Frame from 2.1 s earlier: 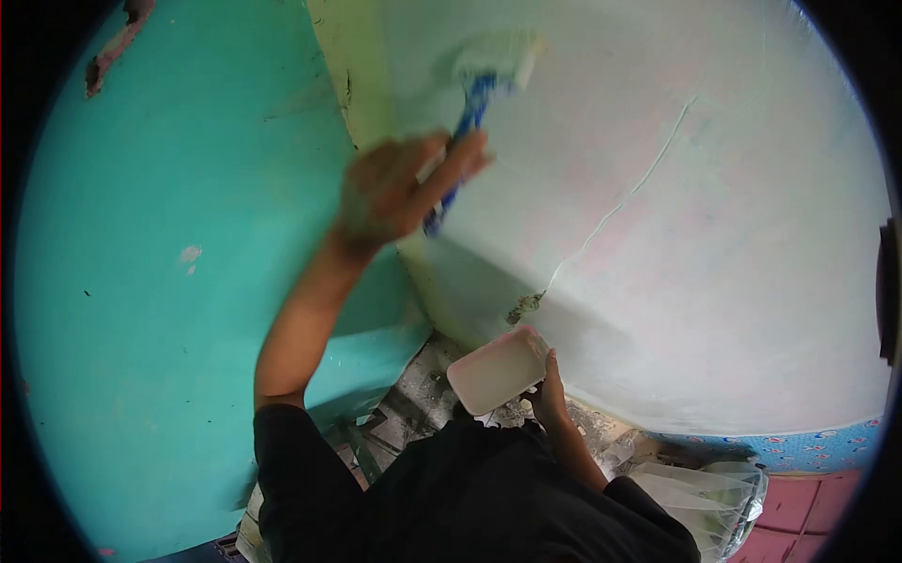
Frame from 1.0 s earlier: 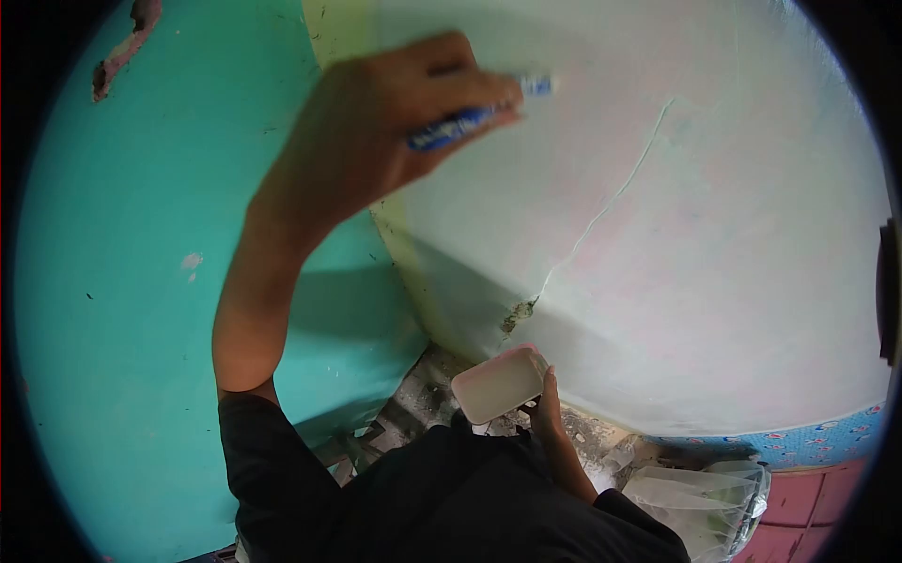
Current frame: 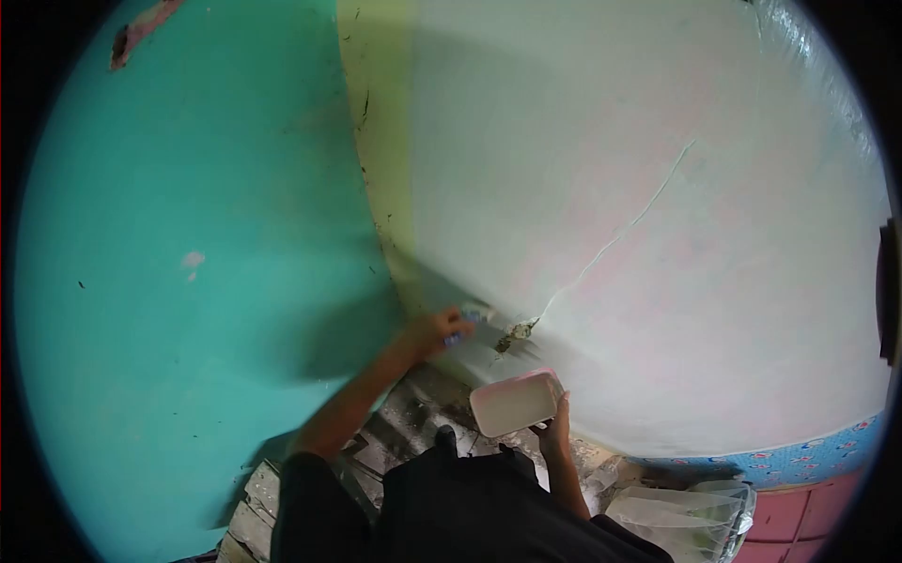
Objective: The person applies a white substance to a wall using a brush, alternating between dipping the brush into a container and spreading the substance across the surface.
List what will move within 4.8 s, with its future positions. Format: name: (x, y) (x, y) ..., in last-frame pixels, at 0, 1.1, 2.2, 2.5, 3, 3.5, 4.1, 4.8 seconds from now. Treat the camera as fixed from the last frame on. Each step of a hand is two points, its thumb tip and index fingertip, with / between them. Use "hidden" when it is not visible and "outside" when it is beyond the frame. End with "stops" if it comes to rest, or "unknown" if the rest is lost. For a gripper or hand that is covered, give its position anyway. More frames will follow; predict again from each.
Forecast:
blue-handled paintbrush: (467, 320) (436, 319) (508, 277) (477, 352) (547, 135) (484, 274) (512, 211) (519, 320)
pink rectangular plastic container: (516, 403) (494, 407) (488, 408) (506, 415) (500, 414) (509, 419) (507, 413) (530, 426)
left hand: (460, 338)/(470, 329) (423, 341)/(436, 333) (487, 304)/(508, 296) (468, 366)/(477, 360) (539, 149)/(555, 131) (460, 299)/(483, 296) (502, 223)/(509, 210) (495, 344)/(521, 337)
right hand: (570, 395)/(551, 388) (545, 395)/(531, 389) (541, 395)/(528, 389) (558, 405)/(544, 399) (554, 405)/(541, 398) (563, 413)/(549, 404) (559, 405)/(546, 398) (579, 407)/(563, 402)

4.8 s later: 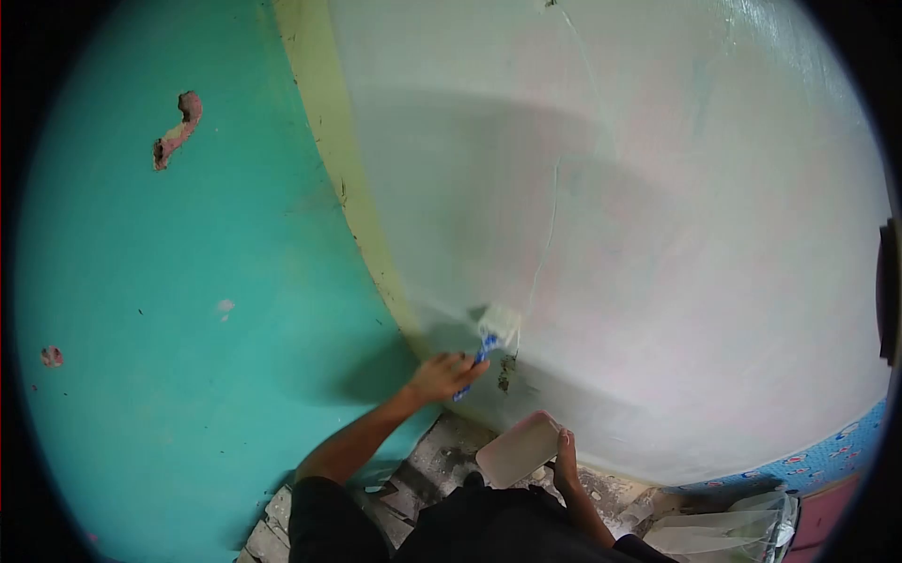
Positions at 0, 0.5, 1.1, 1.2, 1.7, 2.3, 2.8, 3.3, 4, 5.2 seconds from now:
blue-handled paintbrush: (485, 348) (472, 312) (517, 303) (523, 352) (448, 188) (456, 356) (445, 352) (428, 301) (442, 327) (426, 322)
pink rectangular plastic container: (520, 450) (527, 459) (528, 456) (530, 458) (540, 458) (521, 447) (510, 437) (508, 434) (511, 438) (515, 439)
left hand: (466, 371)/(486, 362) (448, 328)/(476, 315) (497, 330)/(521, 321) (501, 374)/(525, 368) (446, 204)/(456, 187) (444, 374)/(456, 366) (444, 360)/(448, 355) (423, 322)/(430, 312) (432, 341)/(442, 330) (416, 334)/(426, 324)
right hand: (565, 429)/(555, 427) (573, 436)/(562, 433) (575, 435)/(563, 432) (577, 436)/(566, 433) (586, 436)/(575, 434) (566, 428)/(558, 424) (554, 418)/(547, 415) (550, 412)/(544, 410) (553, 415)/(546, 412) (556, 419)/(549, 417)

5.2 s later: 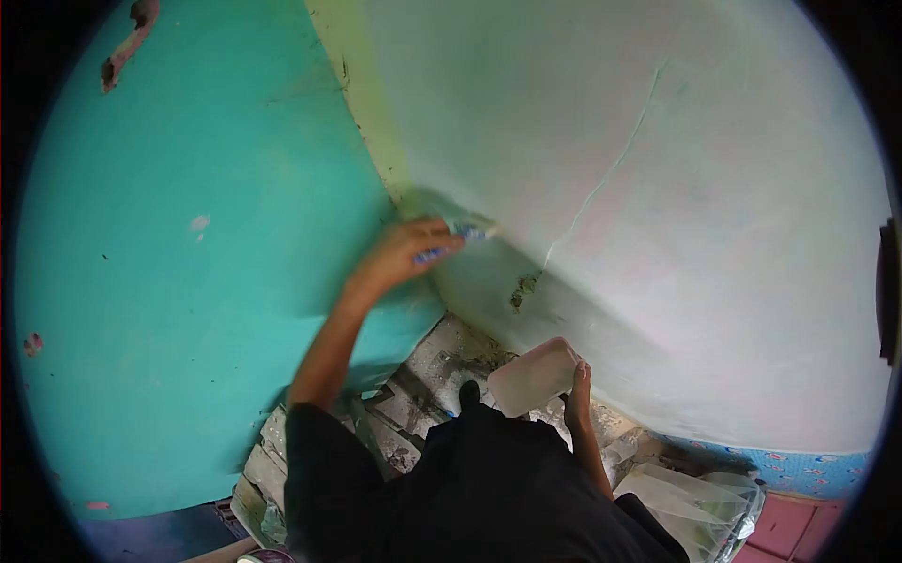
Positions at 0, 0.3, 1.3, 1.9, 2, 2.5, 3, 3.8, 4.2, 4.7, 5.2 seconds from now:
blue-handled paintbrush: (458, 239) (370, 71) (462, 321) (496, 352) (499, 355) (504, 361) (474, 357) (422, 238) (438, 293) (401, 196) (439, 294)
pink rectangular plastic container: (536, 376) (531, 377) (525, 367) (516, 363) (517, 364) (518, 368) (515, 362) (525, 368) stops
left hand: (444, 253)/(459, 242) (369, 109)/(387, 86) (457, 324)/(454, 321) (499, 343)/(490, 348) (507, 346)/(497, 350) (517, 353)/(500, 359) (461, 343)/(467, 352) (407, 250)/(419, 248) (431, 292)/(438, 293) (379, 215)/(393, 207) (431, 293)/(435, 293)
right hand: (585, 362)/(573, 355) (580, 362)/(569, 355) (576, 352)/(559, 345) (569, 351)/(545, 345) (567, 352)/(543, 344) (568, 354)/(544, 347) (570, 353)/(545, 346) (578, 359)/(561, 352) (579, 356)/(561, 351) (574, 350)/(556, 345) (580, 358)/(559, 352)

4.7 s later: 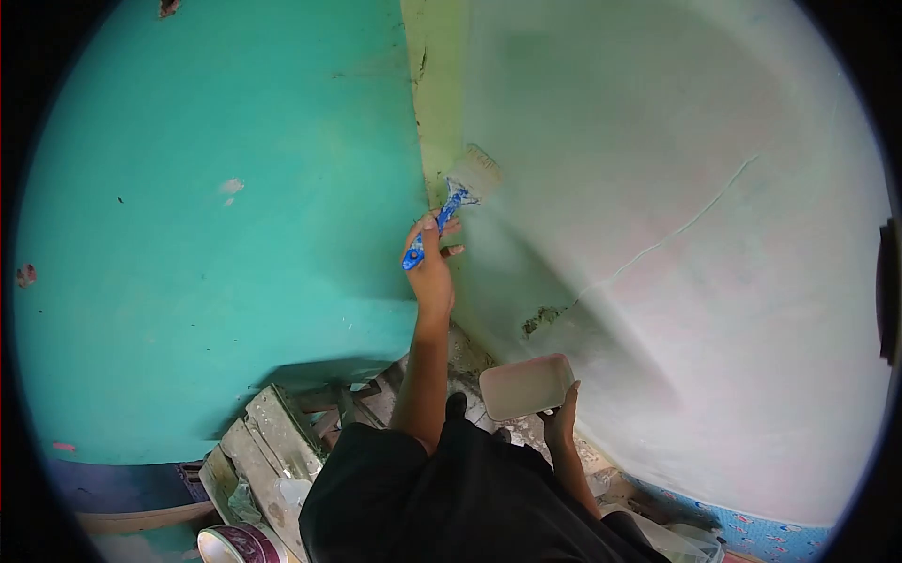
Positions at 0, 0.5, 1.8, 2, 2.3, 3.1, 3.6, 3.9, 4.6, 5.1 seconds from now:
blue-handled paintbrush: (451, 205) (455, 304) (445, 234) (441, 203) (447, 294) (447, 180) (464, 236) (465, 264) (477, 268) (454, 177)
left hand: (427, 220)/(440, 214) (448, 302)/(451, 302) (430, 236)/(440, 234) (420, 219)/(431, 213) (440, 292)/(445, 290) (431, 171)/(443, 178) (442, 241)/(453, 235) (453, 258)/(462, 263) (460, 273)/(470, 267) (436, 166)/(455, 181)

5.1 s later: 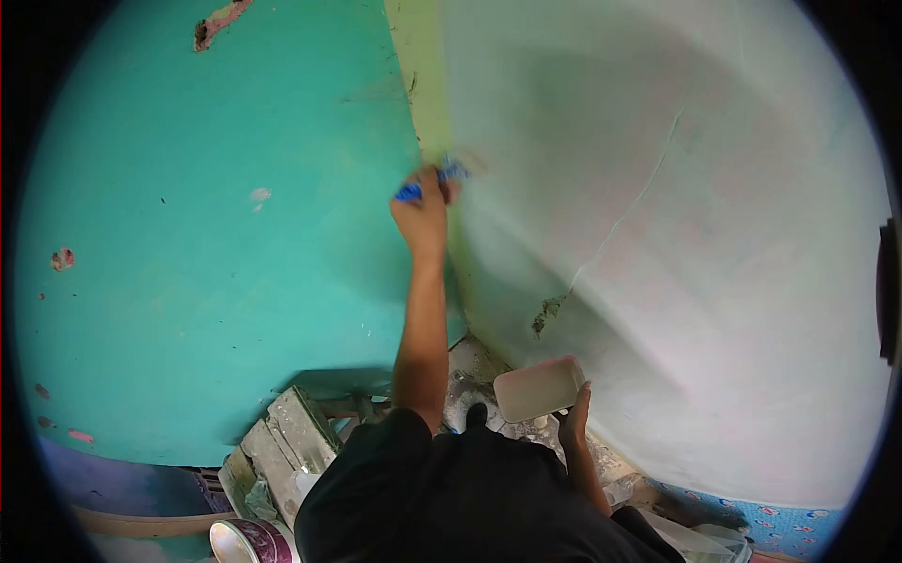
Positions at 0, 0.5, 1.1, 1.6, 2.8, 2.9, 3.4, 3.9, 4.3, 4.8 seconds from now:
blue-handled paintbrush: (444, 175) (447, 242) (425, 146) (452, 262) (469, 282) (478, 270) (485, 125) (500, 267) (477, 143) (493, 312)
pink rectangular plastic container: (540, 388) (534, 389) (538, 385) (536, 385) (546, 394) (549, 393) (535, 399) (549, 406) (548, 415) (563, 433)
left hand: (428, 167)/(445, 179) (433, 245)/(446, 242) (407, 141)/(426, 149) (439, 265)/(448, 261) (455, 277)/(463, 276) (466, 266)/(475, 268) (457, 131)/(477, 126) (492, 255)/(503, 264) (448, 154)/(467, 146) (486, 309)/(492, 310)
right hand: (589, 385)/(576, 380) (584, 384)/(572, 379) (585, 381)/(572, 376) (586, 381)/(574, 376) (596, 391)/(583, 386) (597, 391)/(585, 386) (585, 393)/(573, 388) (598, 404)/(585, 397) (598, 415)/(586, 409) (611, 434)/(600, 426)

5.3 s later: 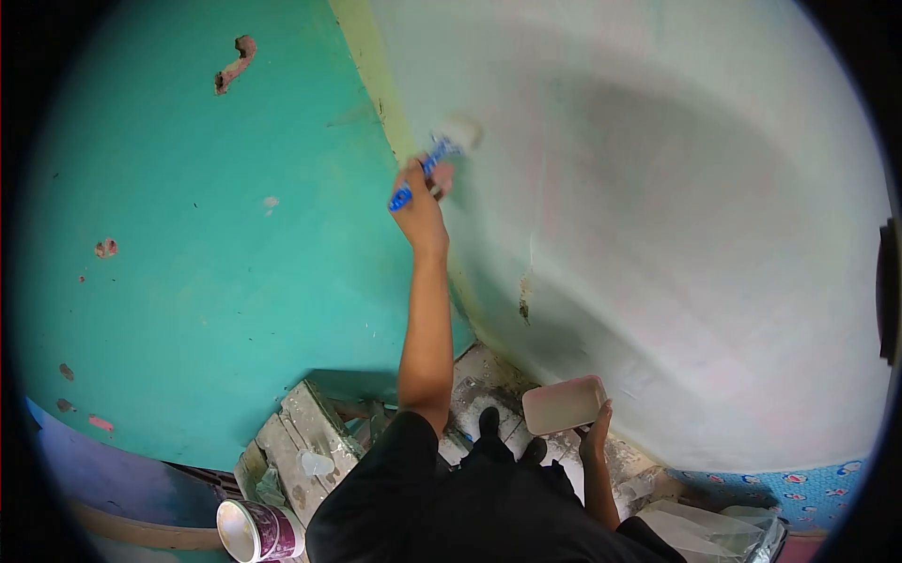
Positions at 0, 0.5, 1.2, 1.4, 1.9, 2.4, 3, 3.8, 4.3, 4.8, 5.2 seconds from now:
blue-handled paintbrush: (434, 158) (449, 241) (401, 105) (437, 162) (467, 253) (412, 111) (455, 265) (456, 231) (486, 332) (513, 348) (518, 350)
pink rectangular plastic container: (565, 405) (565, 405) (553, 400) (549, 401) (564, 400) (557, 403) (562, 401) (548, 399) (539, 380) (530, 372) (530, 370)
left hand: (412, 162)/(428, 160) (436, 246)/(446, 243) (381, 115)/(396, 110) (418, 172)/(428, 163) (455, 248)/(464, 251) (389, 120)/(400, 113) (443, 258)/(452, 259) (444, 240)/(452, 234) (468, 310)/(479, 325) (516, 331)/(510, 345) (523, 332)/(518, 344)
right hand: (611, 402)/(600, 398) (611, 404)/(601, 400) (599, 395)/(590, 392) (596, 398)/(587, 395) (609, 397)/(599, 394) (603, 403)/(594, 400) (606, 398)/(597, 396) (593, 393)/(584, 392) (589, 373)/(571, 367) (580, 360)/(559, 357) (580, 358)/(559, 355)

